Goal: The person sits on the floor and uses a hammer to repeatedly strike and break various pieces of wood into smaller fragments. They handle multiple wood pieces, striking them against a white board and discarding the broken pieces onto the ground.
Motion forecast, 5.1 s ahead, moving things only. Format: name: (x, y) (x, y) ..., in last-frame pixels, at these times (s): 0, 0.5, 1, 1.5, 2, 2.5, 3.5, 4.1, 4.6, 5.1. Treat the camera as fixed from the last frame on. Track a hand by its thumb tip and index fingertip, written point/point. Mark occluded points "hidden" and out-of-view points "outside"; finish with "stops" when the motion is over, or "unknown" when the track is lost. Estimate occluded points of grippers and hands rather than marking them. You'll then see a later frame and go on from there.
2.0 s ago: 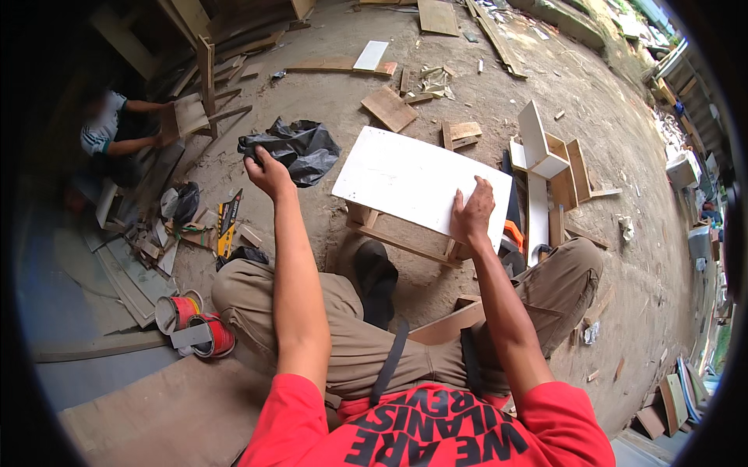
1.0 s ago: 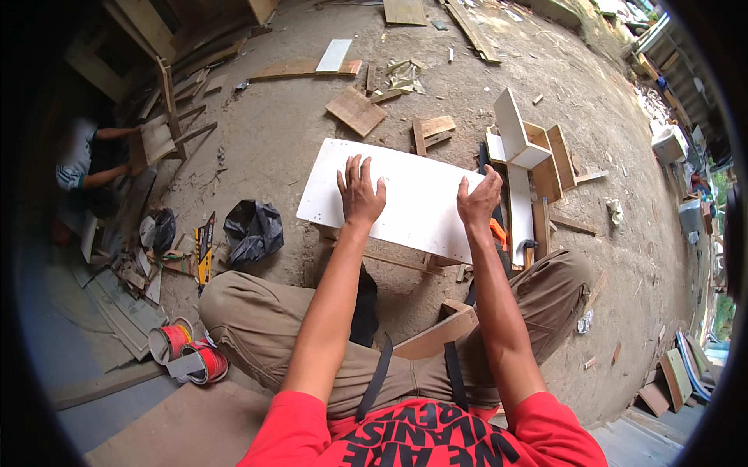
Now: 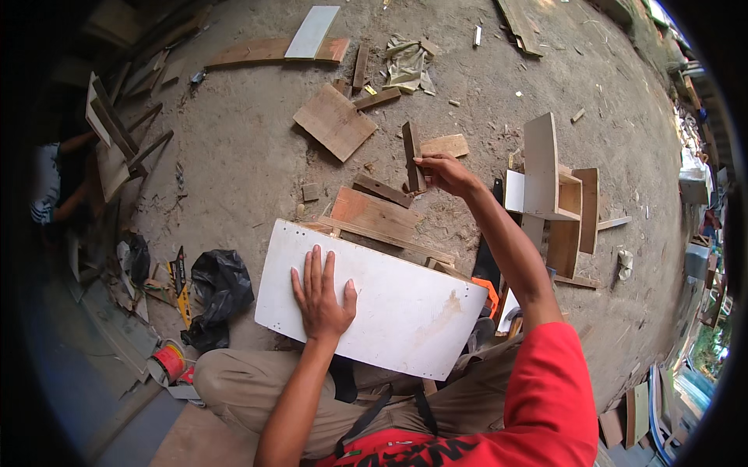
wide brown wooden board: (335, 121) (335, 121) (335, 121) (336, 119) (360, 125) (455, 191) (403, 328) (405, 322) (462, 311) (461, 314)
claw hammer with wooden handle: (514, 340) (514, 340) (514, 340) (514, 340) (514, 340) (514, 340) (514, 340) (515, 332) (501, 409) (507, 397)
short dark wooden stick: (413, 156) (434, 171) (459, 212) stops
left hand: (347, 285)/(329, 253) (348, 283)/(329, 252) (347, 285)/(329, 254) (349, 285)/(330, 255) (350, 286)/(333, 257) (347, 279)/(331, 250) (376, 314)/(353, 287) (400, 303)/(388, 274) (460, 288)/(436, 255) unknown
right hand: (417, 159)/(411, 163) (444, 182)/(436, 177) (446, 175)/(439, 164) (369, 141)/(380, 119) (387, 143)/(387, 127) (479, 208)/(474, 199) (483, 319)/(496, 319) (499, 324)/(502, 329) (486, 370)/(472, 365) (492, 353)/(478, 351)

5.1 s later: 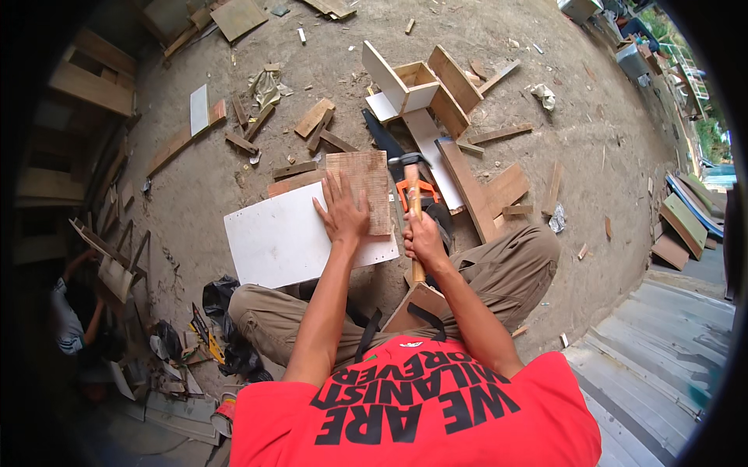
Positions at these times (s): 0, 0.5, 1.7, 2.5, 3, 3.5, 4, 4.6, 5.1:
wide brown wooden board: (359, 191) (358, 193) (355, 197) (317, 241) (311, 244) (321, 226) (319, 233) (320, 237) (339, 238)
claw hammer with wooden handle: (414, 208) (415, 220) (428, 224) (426, 231) (404, 246) (404, 249) (408, 244) (412, 241) (433, 233)
right hand: (419, 208)/(411, 216) (413, 227)/(410, 233) (427, 223)/(421, 235) (420, 249)/(422, 253) (407, 271)/(410, 259) (408, 271)/(411, 265) (406, 272)/(411, 265) (409, 261)/(412, 262) (426, 252)/(424, 252)

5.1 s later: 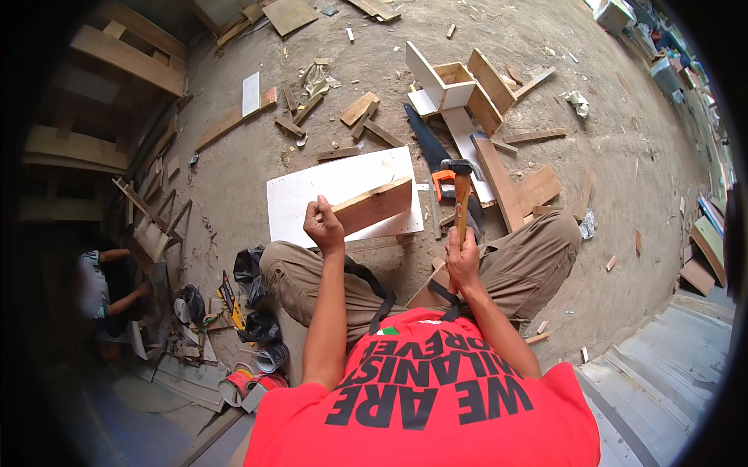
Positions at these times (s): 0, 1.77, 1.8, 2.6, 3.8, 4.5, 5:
wide brown wooden board: (372, 207) (385, 196) (384, 197) (392, 195) (392, 195) (404, 195) (408, 196)
claw hammer with wooden handle: (460, 212) (458, 214) (459, 214) (473, 209) (474, 216) (472, 201) (486, 166)
left hand: (314, 196)/(328, 212) (393, 190)/(378, 170) (395, 189)/(381, 168) (404, 191)/(392, 168) (401, 192)/(391, 169) (412, 191)/(395, 166) (414, 188)/(398, 164)
right hand: (453, 231)/(452, 233) (459, 226)/(455, 233) (461, 221)/(455, 229) (478, 204)/(477, 222) (473, 217)/(472, 233) (469, 205)/(468, 215) (481, 177)/(479, 189)

